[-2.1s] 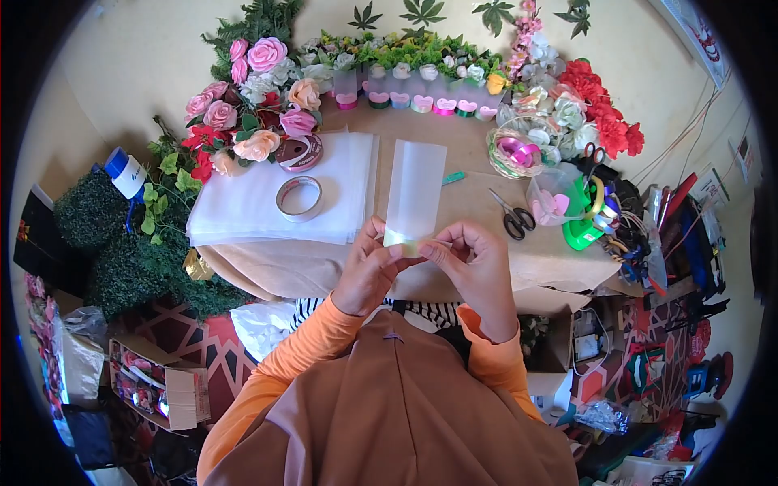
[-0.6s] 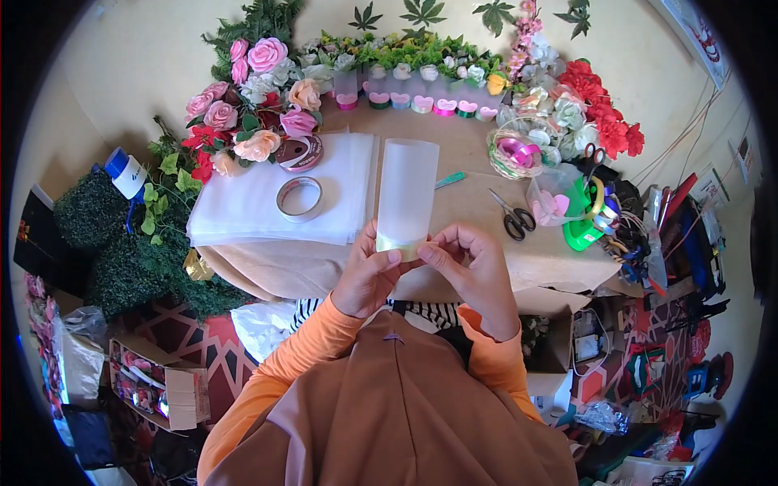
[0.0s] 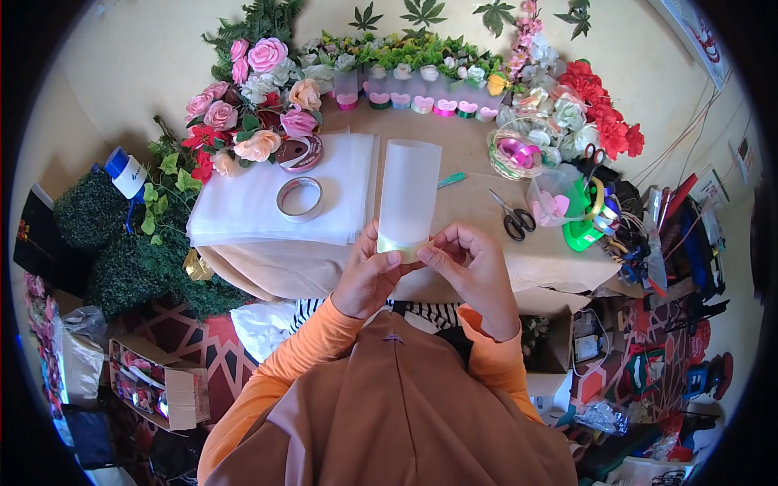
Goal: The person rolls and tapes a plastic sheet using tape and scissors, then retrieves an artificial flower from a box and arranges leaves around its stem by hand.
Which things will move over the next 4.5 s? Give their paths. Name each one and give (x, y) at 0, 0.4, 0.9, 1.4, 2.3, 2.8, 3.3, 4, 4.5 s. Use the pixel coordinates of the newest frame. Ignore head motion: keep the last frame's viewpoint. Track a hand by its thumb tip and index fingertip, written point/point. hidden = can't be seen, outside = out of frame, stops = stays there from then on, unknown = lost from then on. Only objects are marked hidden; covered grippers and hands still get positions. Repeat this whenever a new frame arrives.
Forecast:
translucent plastic tube with yellow-green band: (408, 198) (411, 199) (415, 198) (421, 200) (418, 195) (424, 203) (425, 202) (423, 206) (416, 207)
left hand: (399, 253)/(402, 221) (391, 252)/(408, 217) (390, 244)/(411, 218) (385, 240)/(414, 219) (374, 227)/(420, 225) (376, 229)/(422, 229) (378, 223)/(417, 223) (378, 217)/(423, 225) (383, 219)/(427, 222)
right hand: (422, 249)/(433, 251) (420, 252)/(436, 251) (419, 252)/(437, 242) (414, 259)/(421, 229) (425, 243)/(416, 229) (411, 257)/(413, 230) (393, 261)/(420, 209) (404, 254)/(420, 203) (399, 255)/(421, 201)

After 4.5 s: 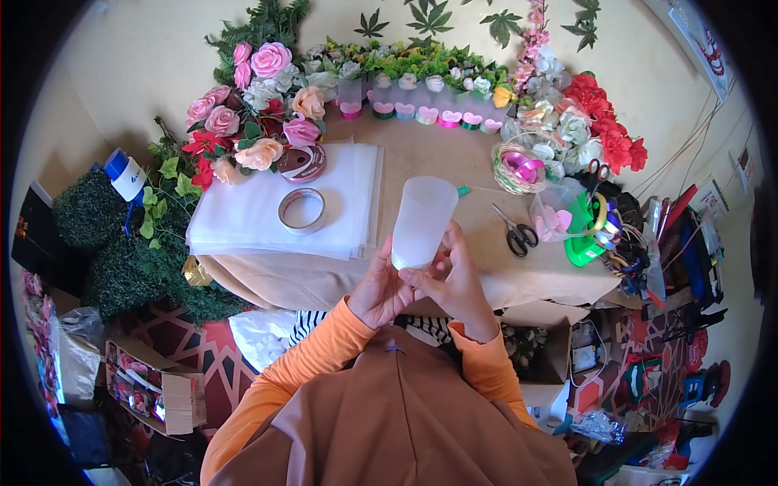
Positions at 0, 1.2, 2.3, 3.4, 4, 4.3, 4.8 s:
translucent plastic tube with yellow-green band: (422, 225) (421, 228) (419, 228) (429, 207) (431, 188) (434, 189) (455, 269)
yellow artificial rose with leaves: hidden hidden hidden (507, 362) (562, 344) (582, 319) (482, 242)
left hand: (388, 236)/(432, 240) (385, 241)/(424, 243) (380, 236)/(395, 223) (399, 235)/(392, 211) (399, 213)/(387, 190) (404, 223)/(399, 201) (414, 270)/(442, 249)
right hand: (404, 273)/(427, 219) (399, 273)/(430, 222) (636, 328)/(631, 325) (508, 364)/(509, 363) (572, 343)/(569, 336) (594, 309)/(585, 305) (508, 239)/(501, 229)

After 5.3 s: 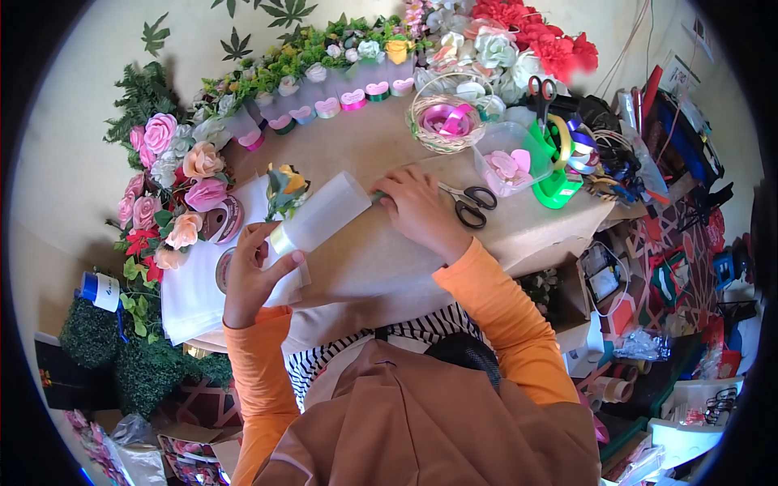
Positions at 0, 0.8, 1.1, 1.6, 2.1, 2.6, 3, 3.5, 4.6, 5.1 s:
translucent plastic tube with yellow-green band: (319, 215) (345, 221) stops
yellow artificial rose with leaves: (286, 193) (301, 184) (249, 193) (235, 224) (249, 213) (242, 190) (245, 193) (252, 202) (292, 215) (289, 231)
pen with green cap: (374, 198) (396, 219) stops
left hand: (299, 257)/(282, 226) (324, 239)/(303, 206) (296, 236)/(261, 222) (286, 255)/(259, 252) (278, 260)/(256, 253) (255, 241)/(259, 217) (267, 243)/(271, 220) (280, 244)/(285, 235) (315, 254)/(321, 252) (321, 257)/(325, 259)
right hand: (387, 202)/(380, 189) (421, 222)/(413, 209) (445, 278)/(366, 255) (542, 395)/outside unknown

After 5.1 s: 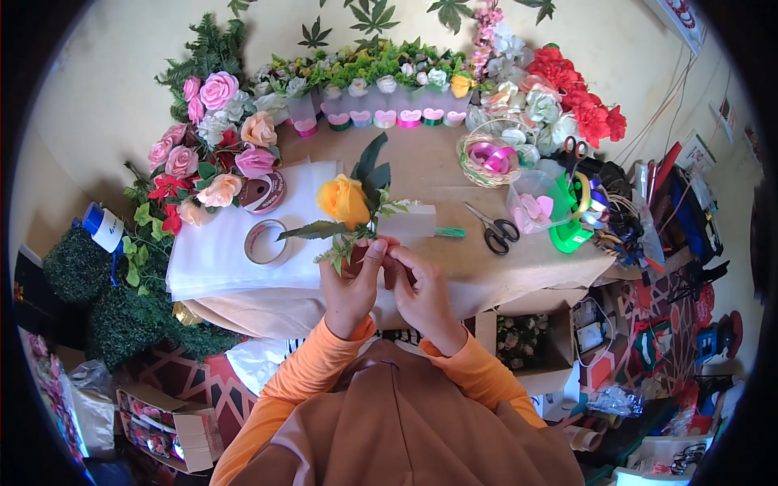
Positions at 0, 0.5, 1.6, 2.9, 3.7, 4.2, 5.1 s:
yellow artificial rose with leaves: (351, 214) (370, 196) (356, 213) (348, 200) (364, 205) (359, 202) (362, 224)
left hand: (379, 243)/(381, 246) (378, 241)/(387, 238) (377, 248)/(388, 240) (368, 242)/(380, 238) (373, 246)/(381, 249) (372, 248)/(375, 246) (367, 259)/(368, 262)
right hand: (391, 264)/(384, 253) (387, 261)/(379, 260) (384, 261)/(381, 272) (377, 266)/(369, 252) (381, 266)/(373, 252) (380, 265)/(370, 259) (378, 273)/(365, 261)

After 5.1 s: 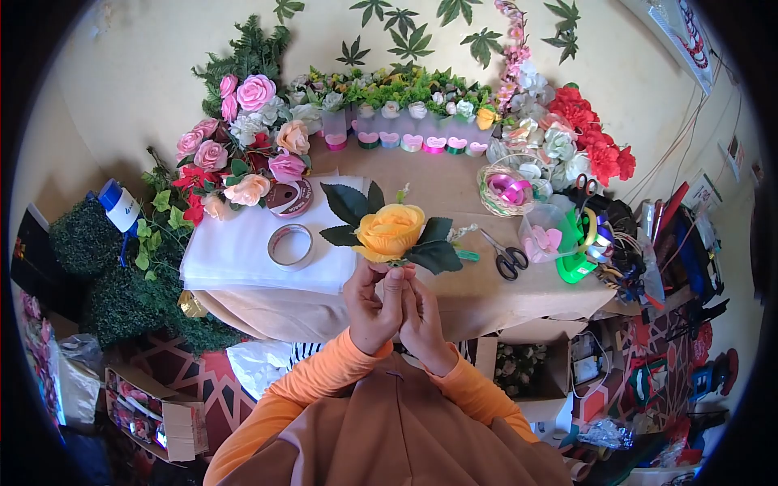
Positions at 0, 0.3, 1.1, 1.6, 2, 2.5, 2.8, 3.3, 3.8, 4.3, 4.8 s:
yellow artificial rose with leaves: (391, 237) (397, 220) (387, 224) (389, 232) (397, 237) (411, 246) (411, 229) (387, 202) (413, 218) (419, 224) (418, 226)
left hand: (394, 269)/(394, 272) (402, 264)/(406, 263) (399, 265)/(402, 258) (397, 272)/(404, 263) (390, 273)/(390, 262) (398, 285)/(394, 273) (399, 270)/(397, 262) (385, 253)/(385, 253) (405, 265)/(401, 263) stops
right hand: (401, 283)/(389, 271) (406, 282)/(395, 269) (406, 286)/(396, 263) (403, 282)/(388, 268) (404, 279)/(388, 268) (403, 277)/(391, 278) (404, 274)/(392, 282) (393, 287)/(375, 301) (444, 259)/(479, 206) (446, 270)/(455, 261) (435, 256)/(450, 235)

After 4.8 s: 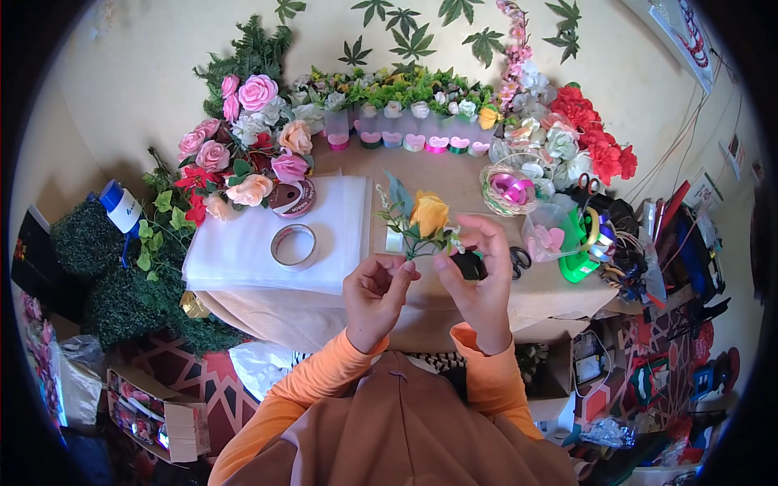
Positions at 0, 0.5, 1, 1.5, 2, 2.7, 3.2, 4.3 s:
yellow artificial rose with leaves: (423, 226) (428, 226) (426, 224) (438, 231) (425, 223) (392, 213) (387, 208) (400, 227)
left hand: (409, 267)/(406, 265) (410, 263)/(410, 263) (406, 263)/(408, 262) (418, 268)/(422, 268) (411, 259)/(416, 263) (398, 258)/(407, 261) (401, 257)/(411, 253) (404, 268)/(409, 260)
right hand: (440, 255)/(455, 234) (462, 245)/(459, 236) (460, 255)/(456, 248) (471, 234)/(481, 209) (541, 241)/(542, 214) (414, 301)/(410, 292) (420, 290)/(414, 287) (416, 282)/(409, 286)

